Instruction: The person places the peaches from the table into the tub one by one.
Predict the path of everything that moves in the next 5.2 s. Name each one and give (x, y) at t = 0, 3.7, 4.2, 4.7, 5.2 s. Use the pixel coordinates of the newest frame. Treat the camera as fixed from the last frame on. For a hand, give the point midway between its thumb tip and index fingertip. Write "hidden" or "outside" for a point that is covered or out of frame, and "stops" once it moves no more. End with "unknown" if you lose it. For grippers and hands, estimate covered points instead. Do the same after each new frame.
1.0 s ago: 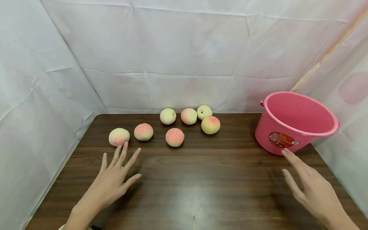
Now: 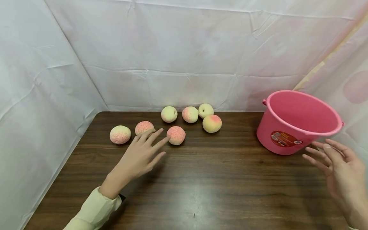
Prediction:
pink plastic bucket: (297, 122) hidden hidden hidden (248, 149)
left hand: (166, 146) (185, 136) (183, 136) stops

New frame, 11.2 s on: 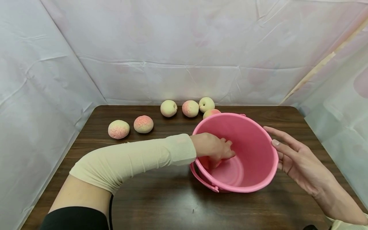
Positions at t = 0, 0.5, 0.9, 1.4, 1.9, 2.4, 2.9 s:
left hand: (222, 165) (219, 166) (218, 166) (222, 160) (226, 148) (224, 124) (215, 111)

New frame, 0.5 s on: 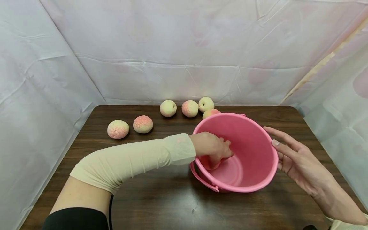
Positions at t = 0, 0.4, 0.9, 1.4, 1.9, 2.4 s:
left hand: (219, 166) (218, 166) (221, 160) (226, 148) (224, 123) (214, 110)

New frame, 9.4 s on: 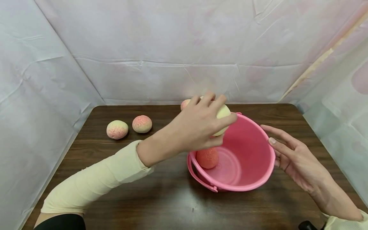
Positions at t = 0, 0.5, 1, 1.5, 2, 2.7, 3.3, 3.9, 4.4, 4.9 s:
pale yellow peach: (217, 120) (230, 136) (239, 150) (238, 161) (233, 168) (230, 173) (227, 174) (226, 175) stops
left hand: (226, 124) (239, 142) (250, 160) (248, 172) (241, 178) (233, 181) (235, 186) (233, 186) (232, 179) (234, 164)

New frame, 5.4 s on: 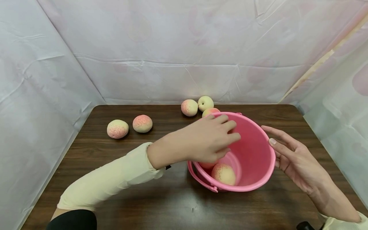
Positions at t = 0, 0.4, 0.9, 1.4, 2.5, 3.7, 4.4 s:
left hand: (229, 146) (218, 136) (208, 124) (187, 114) (161, 107) (149, 115) (149, 118)

